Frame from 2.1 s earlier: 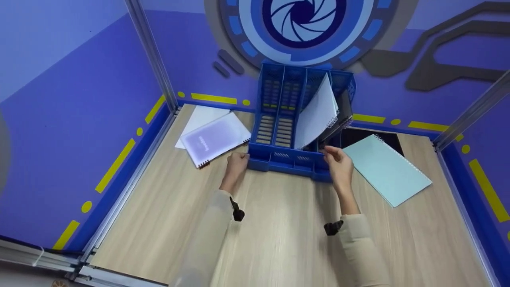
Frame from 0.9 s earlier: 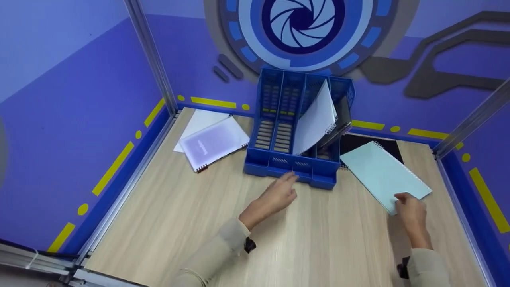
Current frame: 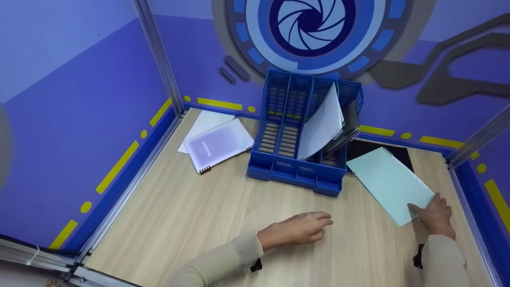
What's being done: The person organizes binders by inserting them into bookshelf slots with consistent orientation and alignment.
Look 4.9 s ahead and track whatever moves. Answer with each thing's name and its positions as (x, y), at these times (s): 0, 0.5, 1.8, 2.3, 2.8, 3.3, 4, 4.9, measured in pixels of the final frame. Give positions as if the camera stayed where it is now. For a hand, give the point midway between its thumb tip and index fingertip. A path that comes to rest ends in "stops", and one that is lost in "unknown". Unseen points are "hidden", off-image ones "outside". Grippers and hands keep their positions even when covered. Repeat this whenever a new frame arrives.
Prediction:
mint green spiral notebook: (391, 185) (386, 183) (382, 196) (384, 195) (384, 196) (401, 189) (389, 173) (329, 163)
left hand: (330, 228) (347, 234) (375, 226) (374, 215) (371, 217) (371, 215) (348, 206) (291, 193)
right hand: (425, 202) (421, 204) (376, 230) (385, 210) (397, 205) (407, 198) (393, 187) (332, 181)

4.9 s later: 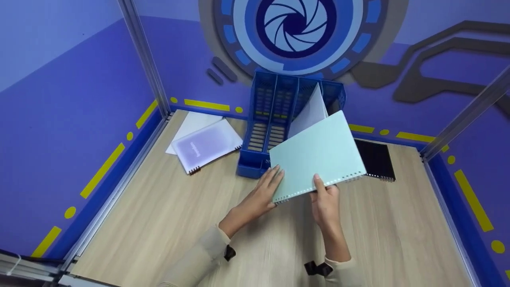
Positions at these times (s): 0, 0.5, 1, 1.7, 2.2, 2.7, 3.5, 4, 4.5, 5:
mint green spiral notebook: (317, 157) (302, 152) (305, 141) (306, 137) (302, 135) (296, 138) (305, 126) (300, 116) (290, 117) (286, 122)
left hand: (281, 189) (271, 182) (250, 161) (244, 159) stops
right hand: (321, 174) (301, 175) (302, 163) (304, 157) (298, 155) (298, 154) (303, 143) (295, 137) (288, 137) (286, 139)

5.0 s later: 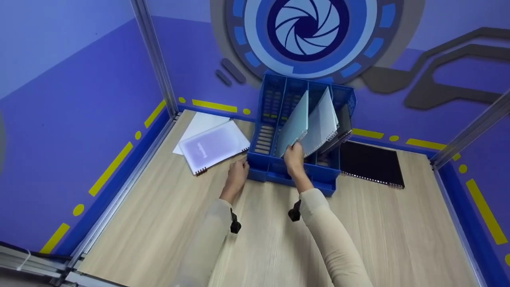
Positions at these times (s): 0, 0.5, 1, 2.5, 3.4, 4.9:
right hand: (294, 143) (295, 144) (295, 140) (293, 135) (295, 137) (353, 214)

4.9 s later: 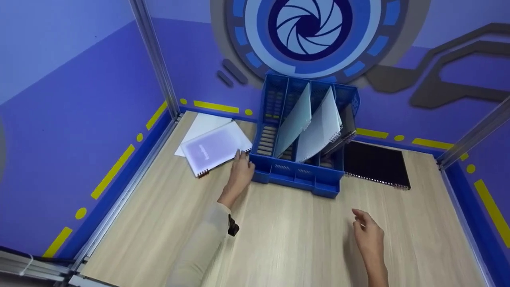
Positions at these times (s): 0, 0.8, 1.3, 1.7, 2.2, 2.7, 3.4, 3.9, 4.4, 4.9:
black spiral notebook: (376, 164) (376, 164) (376, 164) (376, 164) (376, 164) (376, 164) (376, 163) (377, 168) (381, 189) (382, 195)
left hand: (251, 159) (319, 198) (337, 212) (351, 215) (360, 197) (369, 188) (364, 185) (364, 202) (365, 217) (363, 219)
right hand: (358, 216) (398, 250) (411, 257) (416, 266) (412, 269) (401, 245) stops

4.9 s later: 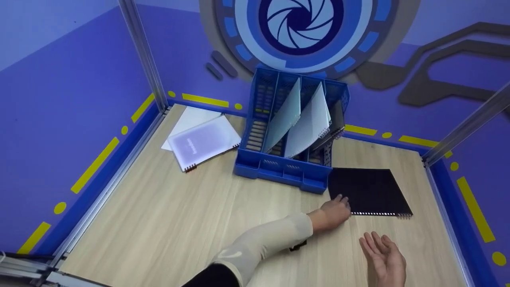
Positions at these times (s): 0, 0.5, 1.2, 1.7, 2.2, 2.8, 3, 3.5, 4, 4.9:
black spiral notebook: (368, 191) (367, 197) (368, 210) (368, 214) (375, 210) (385, 202) (383, 200) (358, 188) (345, 182) (331, 175)
left hand: (349, 214) (345, 220) (336, 229) (332, 233) (337, 230) (325, 213) (306, 199) (251, 176) (240, 163) (242, 158)
right hand: (388, 239) (381, 230) (379, 228) (378, 234) (381, 229) (389, 224) (386, 221) (360, 218) (348, 208) (336, 199)

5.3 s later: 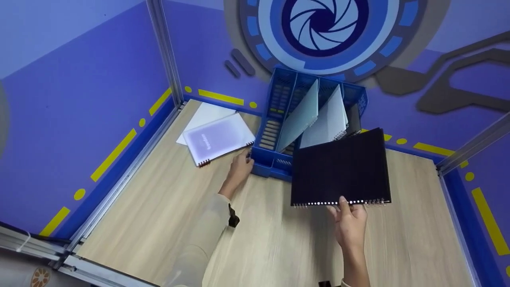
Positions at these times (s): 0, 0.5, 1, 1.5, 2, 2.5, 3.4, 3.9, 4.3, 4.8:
black spiral notebook: (341, 170) (335, 165) (329, 157) (324, 149) (320, 142) (322, 132) (320, 120) (309, 117) (311, 117) (312, 114)
right hand: (345, 195) (339, 189) (332, 180) (326, 174) (320, 173) (320, 161) (316, 153) (314, 144) (307, 140) (310, 142)

